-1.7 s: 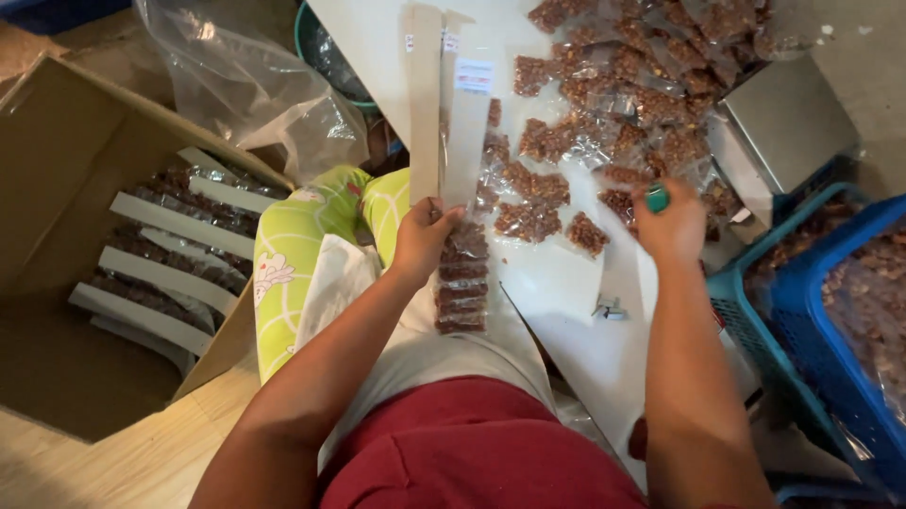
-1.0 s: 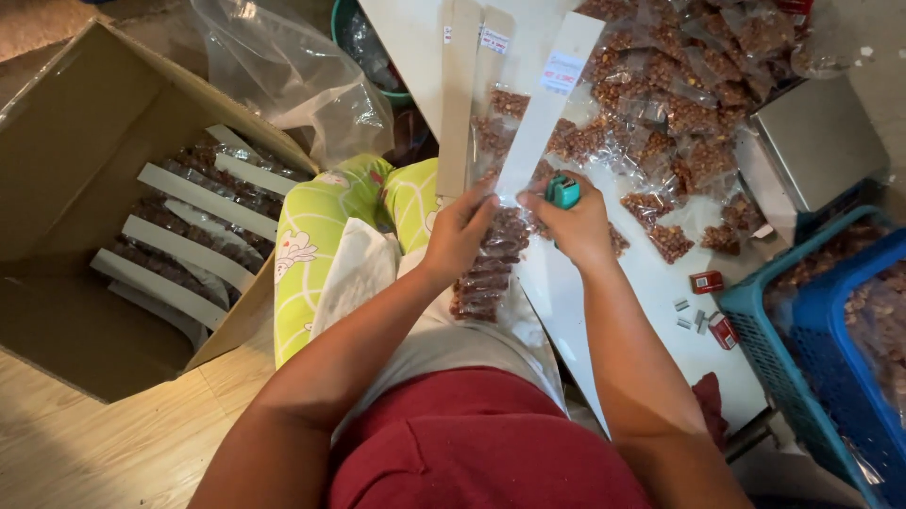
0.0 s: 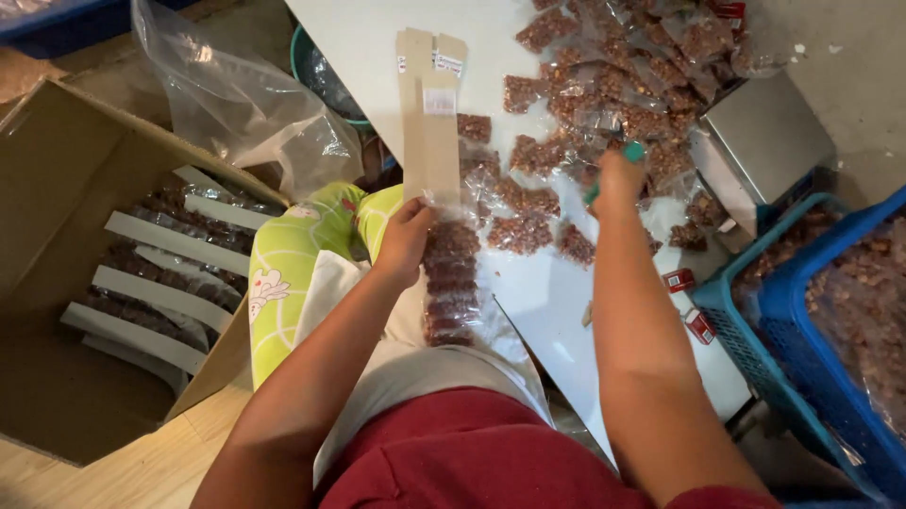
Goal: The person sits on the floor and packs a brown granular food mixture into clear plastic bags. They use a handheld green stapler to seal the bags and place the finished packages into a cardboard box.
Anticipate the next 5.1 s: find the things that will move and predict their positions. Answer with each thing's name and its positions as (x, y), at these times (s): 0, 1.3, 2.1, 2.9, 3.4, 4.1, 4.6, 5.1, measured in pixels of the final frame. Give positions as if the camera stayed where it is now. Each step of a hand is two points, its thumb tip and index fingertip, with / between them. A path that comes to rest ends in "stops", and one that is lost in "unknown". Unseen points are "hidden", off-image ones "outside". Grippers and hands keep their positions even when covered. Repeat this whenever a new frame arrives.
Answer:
green stapler: (620, 164) (516, 165) (605, 190) (512, 167) (510, 165) (641, 200) (537, 157) (565, 145)
labelled cardboard strip with snack packets: (444, 209) (468, 191) (448, 197) (463, 191) (480, 200) (451, 202) (471, 195) (475, 200)
small clear bag of brown snack: hidden hidden hidden hidden hidden (600, 215) (477, 198) (487, 202)
left hand: (434, 211)/(437, 204) (459, 206)/(461, 183) (440, 191)/(435, 193) (455, 184)/(460, 176) (474, 201)/(478, 173) (449, 181)/(432, 176) (455, 152)/(474, 155) (476, 182)/(478, 165)
right hand: (599, 161)/(607, 161) (546, 109)/(523, 131) (579, 201)/(590, 204) (460, 180)/(485, 157) (558, 115)/(516, 137) (615, 217)/(627, 204) (484, 166)/(504, 156) (571, 92)/(559, 118)

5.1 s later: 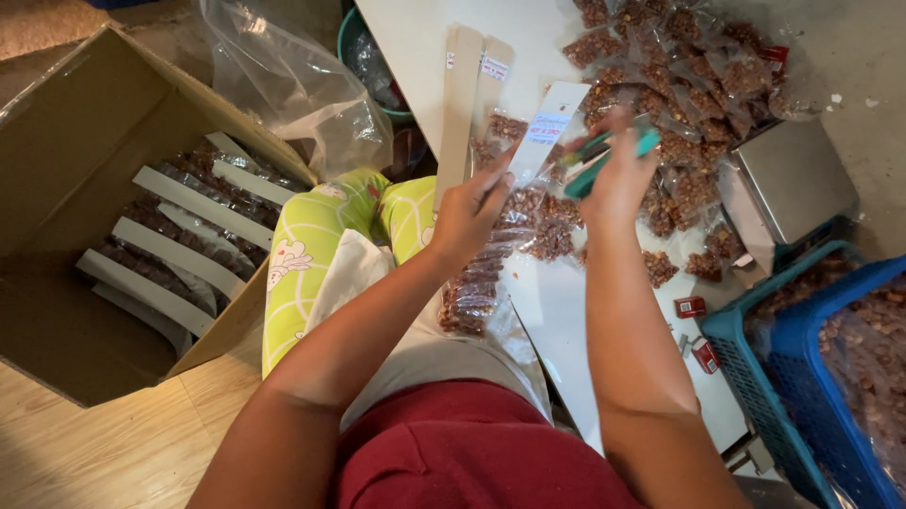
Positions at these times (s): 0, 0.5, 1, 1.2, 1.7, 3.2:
green stapler: (606, 158) (560, 153) (563, 324) (507, 352) (491, 345) (537, 190)
labelled cardboard strip with snack packets: (510, 201) (510, 198) (488, 206) (480, 210) (480, 208) (490, 211)
small clear bag of brown snack: (521, 204) (522, 208) (489, 178) (484, 176) (484, 178) (493, 194)
left hand: (514, 183)/(517, 167) (517, 188)/(522, 146) (481, 145)/(479, 154) (475, 144)/(470, 151) (470, 148)/(464, 148) (493, 151)/(488, 152)
right hand: (620, 108)/(603, 131) (603, 105)/(580, 99) (539, 335)/(545, 314) (516, 368)/(482, 315) (508, 358)/(478, 319) (518, 206)/(535, 190)

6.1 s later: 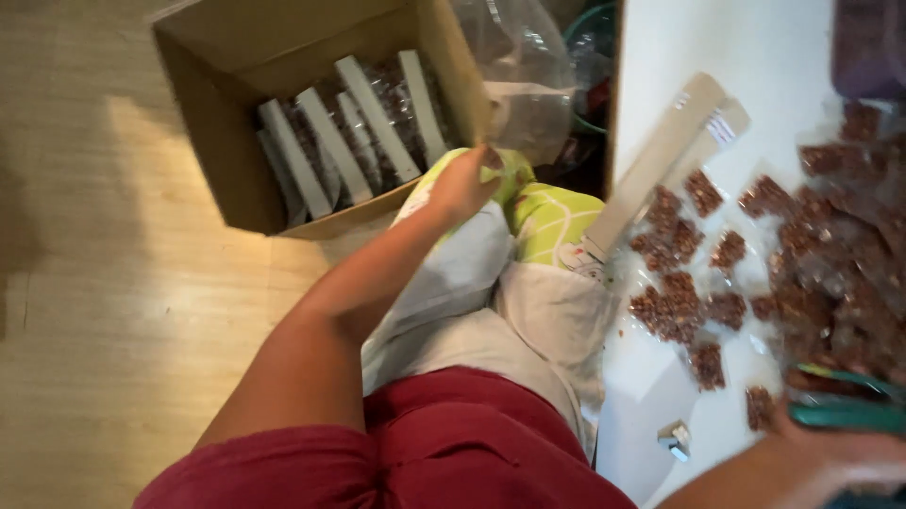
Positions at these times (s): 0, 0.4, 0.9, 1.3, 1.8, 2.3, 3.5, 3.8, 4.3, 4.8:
green stapler: (847, 403) (763, 349) (686, 228) (731, 296) (726, 280) (748, 283) (740, 274) (740, 303) (737, 308) (760, 282)
labelled cardboard strip with snack packets: (654, 163) (659, 162) (629, 156) (655, 135) (736, 179) (752, 181) (834, 218) (700, 168) (739, 181) (785, 185)
small clear bag of brown snack: hidden hidden hidden (678, 277) (644, 279) (649, 283) (652, 282) (626, 272) hidden hidden
small clear bag of brown snack: hidden hidden hidden hidden hidden hidden hidden hidden (643, 300) (665, 291)
left hand: (493, 183)/(497, 165) (615, 230)/(594, 209) (582, 201)/(563, 200) (590, 217)/(595, 211) (669, 256)/(664, 246) (672, 249)/(682, 241) (671, 263)/(674, 247) (646, 242)/(653, 235) (653, 246)/(658, 245) (679, 262)/(694, 244)
right hand: outside/(894, 382) (750, 326)/(763, 326) (681, 242)/(693, 233) (684, 293)/(693, 285) (671, 262)/(691, 270) (686, 271)/(709, 272) (755, 246)/(750, 254) (706, 306)/(723, 301) (686, 303)/(692, 295) (704, 272)/(722, 269)

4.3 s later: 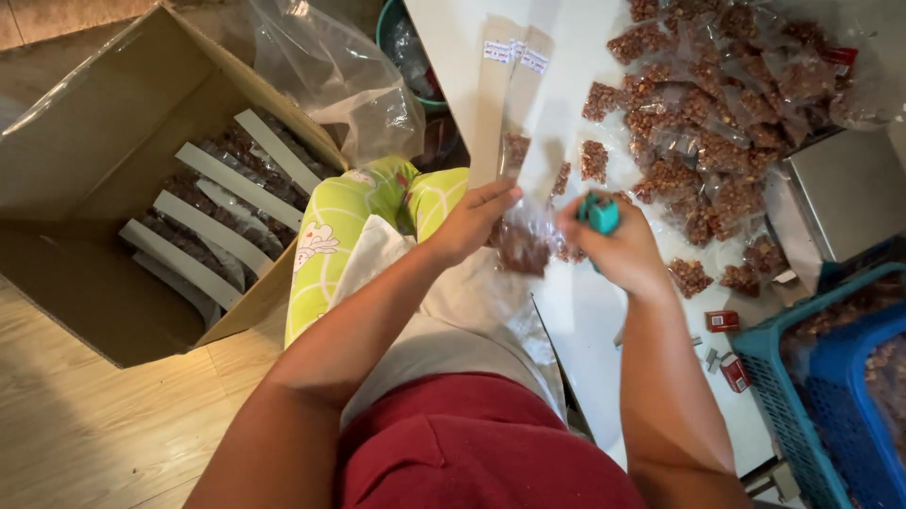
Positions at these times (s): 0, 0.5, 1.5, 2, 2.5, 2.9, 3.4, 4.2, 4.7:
green stapler: (599, 215) (605, 184) (654, 187) (593, 218) (594, 239) (583, 195) (603, 166) (526, 237) (617, 211)
labelled cardboard strip with snack packets: (552, 106) (578, 96) (570, 120) (488, 138) (510, 135) (548, 123) (589, 112) (486, 135) (496, 128)
small clear bag of brown snack: (525, 246) (538, 229) (520, 246) (486, 245) (490, 244) hidden hidden hidden hidden
small clear bag of brown snack: hidden hidden hidden (553, 249) (539, 268) (531, 228) (547, 216) (480, 228) (494, 215)
left hand: (517, 193)/(523, 190) (532, 200)/(541, 178) (525, 211)/(521, 207) (486, 206)/(471, 204) (501, 208)/(491, 189) (523, 201)/(531, 202) (540, 196)/(551, 160) (481, 182)/(473, 191) (498, 185)/(484, 183)
right hand: (559, 231)/(561, 221) (560, 197)/(573, 187) (635, 154)/(635, 161) (577, 236)/(590, 233) (570, 264)/(559, 245) (540, 200)/(549, 190) (649, 106)/(604, 130) (526, 252)/(536, 228) (590, 232)/(587, 216)

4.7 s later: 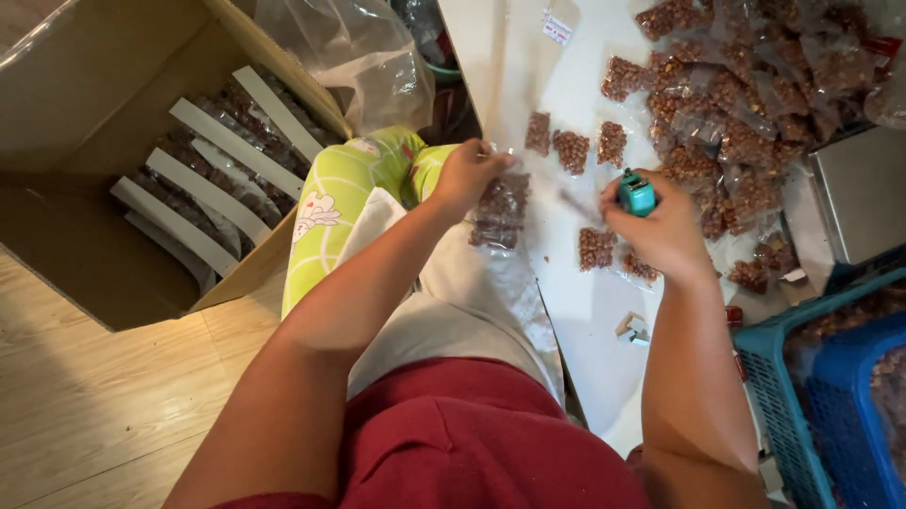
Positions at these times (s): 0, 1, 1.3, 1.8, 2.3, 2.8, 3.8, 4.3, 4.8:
green stapler: (637, 195) (618, 148) (615, 160) (694, 221) (600, 208) (615, 185) (687, 207) (596, 193) (626, 166)
labelled cardboard strip with snack packets: (512, 99) (613, 97) (642, 125) (526, 142) (550, 144) (576, 135) (511, 169) (547, 159) (558, 146)
small clear bag of brown snack: (578, 204) (552, 204) (565, 215) (510, 227) hidden hidden hidden hidden hidden
left hand: (510, 160)/(495, 157) (548, 174)/(565, 140) (565, 192)/(581, 145) (517, 190)/(508, 191) (518, 173)/(530, 172) (535, 179)/(544, 163) (501, 182)/(499, 183) (526, 180)/(534, 170) (528, 181)/(537, 159)
right hand: (606, 216)/(604, 199) (657, 87)/(631, 105) (671, 123)/(630, 133) (683, 231)/(710, 225) (568, 203)/(569, 204) (597, 154)/(593, 166) (683, 212)/(707, 201) (558, 198)/(565, 186) (632, 124)/(621, 132)

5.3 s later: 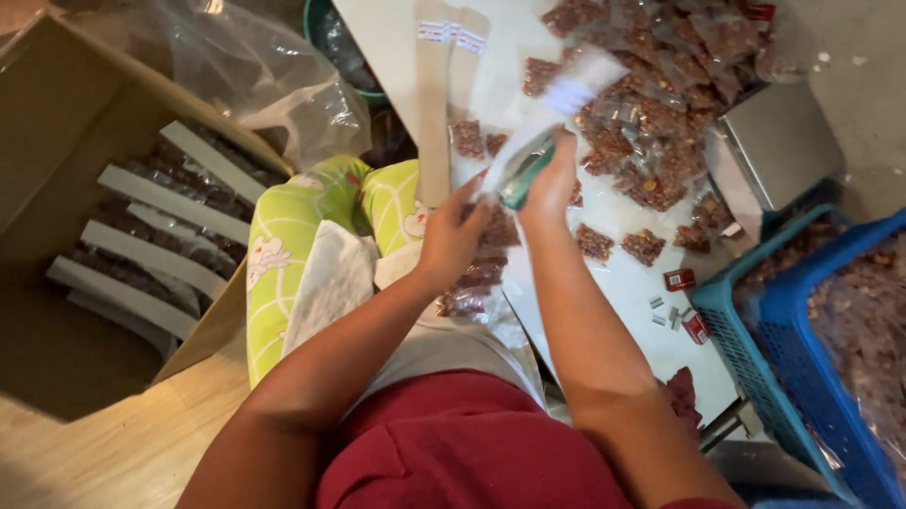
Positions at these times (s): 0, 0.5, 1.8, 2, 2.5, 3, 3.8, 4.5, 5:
green stapler: (528, 174) (624, 191) (529, 158) (589, 131) (612, 148) (546, 151) (538, 133) (589, 167) (562, 139)
labelled cardboard strip with snack packets: (507, 167) (469, 181) (500, 171) (451, 169) (464, 170) (484, 170) (478, 177) (476, 172) (485, 173)
small clear bag of brown snack: hidden hidden hidden hidden (577, 172) (492, 190) (487, 195) hidden hidden
small clear bag of brown snack: hidden hidden hidden hidden hidden hidden hidden (510, 178) (492, 184)
left hand: (490, 202)/(484, 178) (474, 191)/(461, 186) (499, 196)/(500, 155) (444, 164)/(443, 173) (463, 170)/(448, 170) (478, 164)/(483, 157) (478, 173)/(475, 153) (486, 155)/(471, 128) (485, 148)/(487, 133)
right hand: (557, 125)/(539, 145) (613, 182)/(624, 175) (562, 107)/(533, 109) (564, 137)/(580, 133) (576, 155)/(586, 145) (505, 161)/(516, 150) (544, 89)/(537, 103) (545, 170)/(556, 155) (542, 110)/(556, 109)

